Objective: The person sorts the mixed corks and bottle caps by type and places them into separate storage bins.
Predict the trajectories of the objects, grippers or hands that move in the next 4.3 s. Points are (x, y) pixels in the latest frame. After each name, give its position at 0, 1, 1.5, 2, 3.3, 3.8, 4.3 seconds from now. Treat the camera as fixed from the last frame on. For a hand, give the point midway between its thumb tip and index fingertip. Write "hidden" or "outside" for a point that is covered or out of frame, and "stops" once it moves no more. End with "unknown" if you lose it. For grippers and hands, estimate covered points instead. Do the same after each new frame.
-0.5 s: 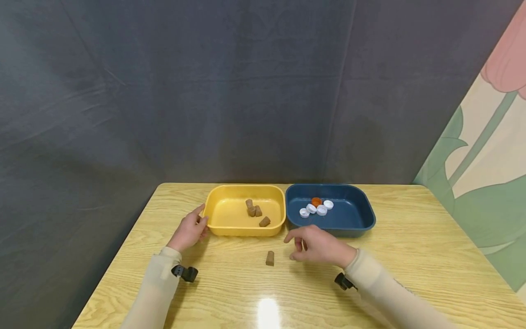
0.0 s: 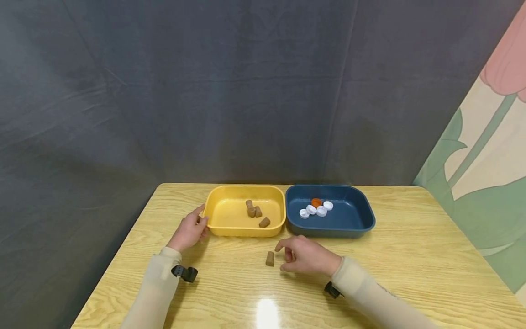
brown cork: (270, 259) (270, 258) (270, 258) (270, 258) (263, 228) (256, 213) (257, 201)
right hand: (284, 261) (275, 260) (275, 261) (275, 261) (267, 232) (260, 216) (262, 204)

